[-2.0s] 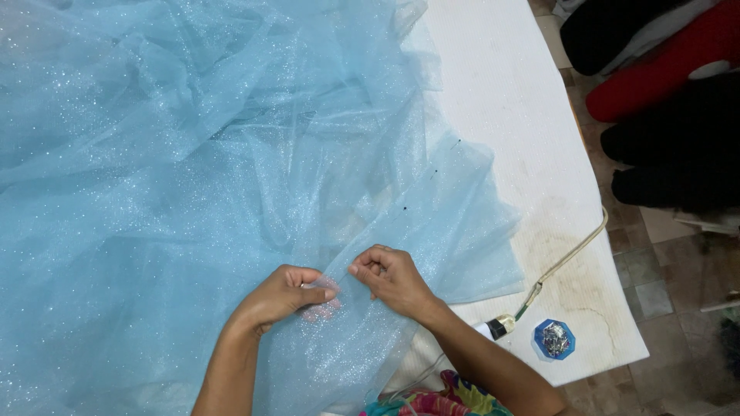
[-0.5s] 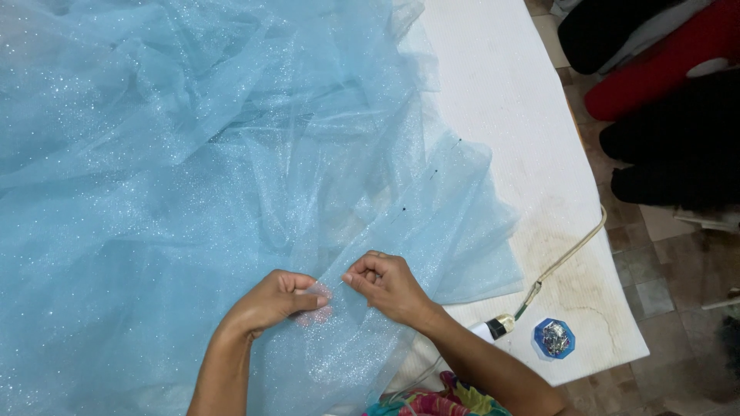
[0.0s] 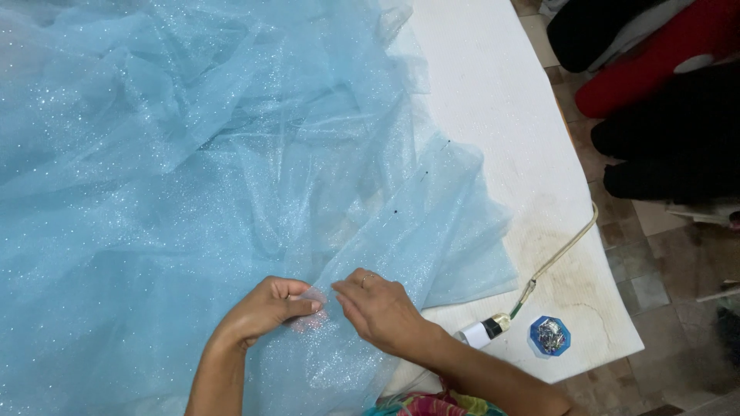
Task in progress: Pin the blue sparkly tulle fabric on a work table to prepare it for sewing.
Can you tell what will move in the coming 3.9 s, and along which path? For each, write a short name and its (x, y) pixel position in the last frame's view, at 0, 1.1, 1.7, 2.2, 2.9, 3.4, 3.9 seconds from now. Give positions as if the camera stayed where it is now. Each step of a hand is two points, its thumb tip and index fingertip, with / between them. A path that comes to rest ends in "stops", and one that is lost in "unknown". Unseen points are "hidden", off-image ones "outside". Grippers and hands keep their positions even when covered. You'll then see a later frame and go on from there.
blue sparkly tulle fabric: (231, 196) (146, 261) (133, 297) (145, 274) (172, 260) (173, 263) (183, 242)
left hand: (321, 305)/(328, 306) outside outside outside outside outside outside/(121, 394)
right hand: (341, 300)/(333, 285) (431, 270)/(422, 269) (568, 190)/(596, 153) (625, 118)/(672, 74) (578, 114)/(612, 95) (659, 65)/(685, 55) (619, 134)/(620, 101)

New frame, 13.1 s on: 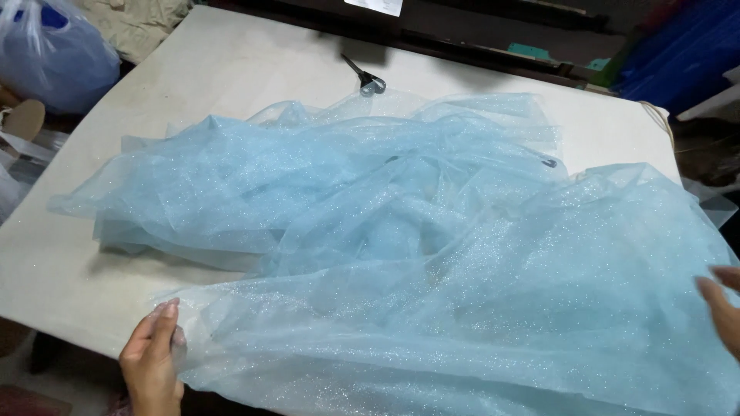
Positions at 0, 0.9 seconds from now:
blue sparkly tulle fabric: (428, 254) (389, 231)
left hand: (171, 307)/(170, 301) (193, 231)/(191, 231)
right hand: (699, 276)/(714, 269) (355, 189)/(356, 193)

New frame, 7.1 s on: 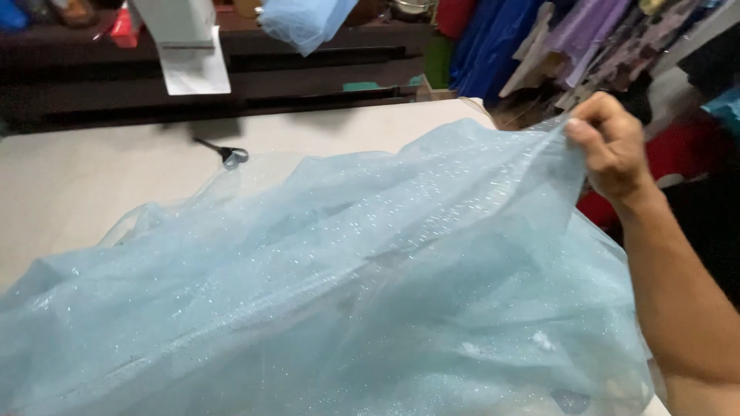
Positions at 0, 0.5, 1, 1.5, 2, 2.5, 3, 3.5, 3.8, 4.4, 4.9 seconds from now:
blue sparkly tulle fabric: (370, 289) (383, 286) (362, 288) (354, 290) (336, 292) (338, 290) stops
right hand: (572, 122)/(573, 131) (623, 236)/(624, 239) (422, 322)/(417, 302) (341, 360)/(331, 334) (344, 342)/(343, 346) (346, 338)/(341, 348) (338, 373)/(339, 367) (340, 355)/(339, 362) (342, 366)/(347, 355) (351, 370)/(362, 378) (355, 379)/(364, 387)

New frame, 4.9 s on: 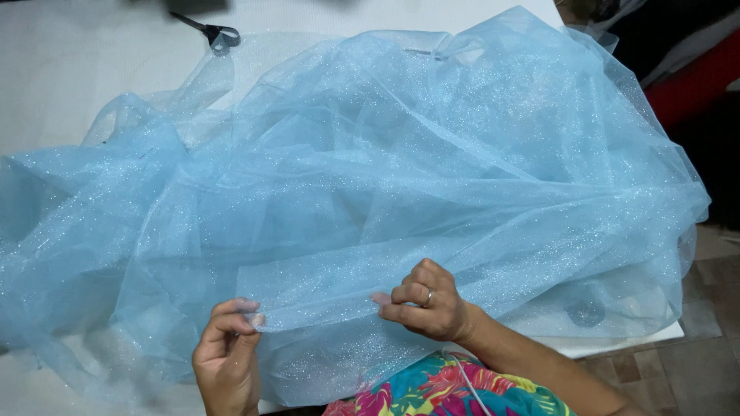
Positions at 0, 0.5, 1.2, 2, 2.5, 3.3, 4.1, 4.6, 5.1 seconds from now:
blue sparkly tulle fabric: (358, 202) (358, 204) (359, 208) (360, 208) (362, 210) (345, 228) (325, 246) stops
left hand: (260, 323)/(250, 335) (259, 331)/(251, 318) (259, 345)/(255, 351) (262, 350)/(256, 373) (266, 334)/(250, 302) (266, 319)/(266, 313) (265, 317)/(273, 311) (266, 315)/(261, 309) (260, 311)/(256, 309)
right hand: (373, 298)/(382, 307) (365, 313)/(372, 292) (352, 312)/(335, 261) (369, 311)/(364, 304) (364, 283)/(364, 269) (300, 306)/(305, 298) (301, 312)/(309, 312) (303, 312)/(310, 310) (303, 306)/(315, 306)

